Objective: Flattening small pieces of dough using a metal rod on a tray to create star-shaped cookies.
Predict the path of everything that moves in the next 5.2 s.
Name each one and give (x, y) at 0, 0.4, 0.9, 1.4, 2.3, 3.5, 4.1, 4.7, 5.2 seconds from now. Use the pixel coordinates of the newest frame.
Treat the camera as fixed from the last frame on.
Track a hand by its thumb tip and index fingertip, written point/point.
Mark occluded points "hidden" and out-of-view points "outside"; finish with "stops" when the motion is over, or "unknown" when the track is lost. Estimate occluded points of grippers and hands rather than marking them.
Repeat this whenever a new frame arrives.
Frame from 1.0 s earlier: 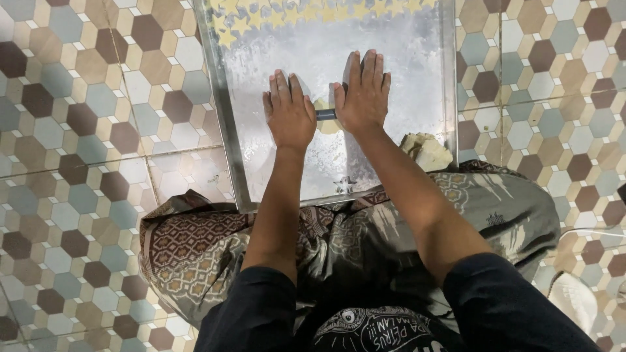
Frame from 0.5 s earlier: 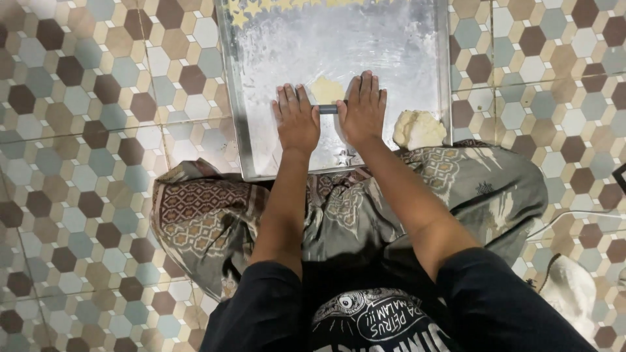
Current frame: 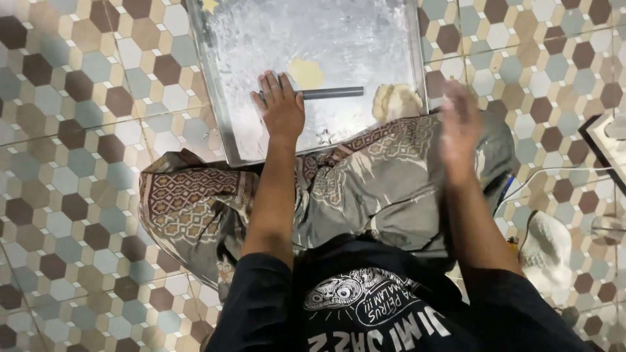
left hand: (300, 92)/(281, 75) (309, 100)/(289, 80) (312, 103)/(295, 80) (312, 104)/(297, 81) (309, 105)/(291, 79) (313, 107)/(292, 80) (314, 109)/(293, 81) stops
right hand: (445, 99)/(454, 80) (534, 207)/(534, 207) (500, 212)/(511, 204) (493, 221)/(507, 208) (493, 216)/(500, 205) (494, 211)/(501, 204) (500, 195)/(502, 207) (486, 211)/(503, 206) (481, 212)/(504, 207)

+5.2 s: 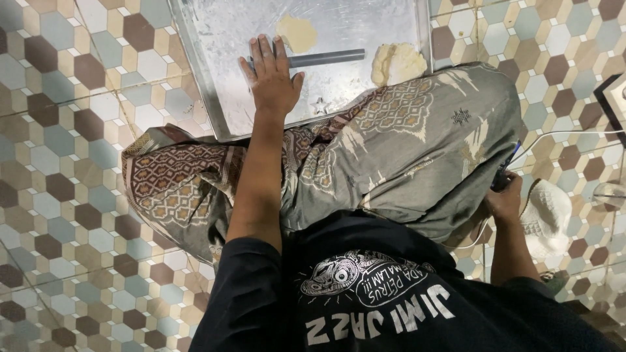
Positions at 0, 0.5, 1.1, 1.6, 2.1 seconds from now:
right hand: (479, 182)/(503, 176) (509, 172)/(509, 173) (502, 173)/(510, 174) (514, 162)/(511, 174) (504, 176)/(508, 175)

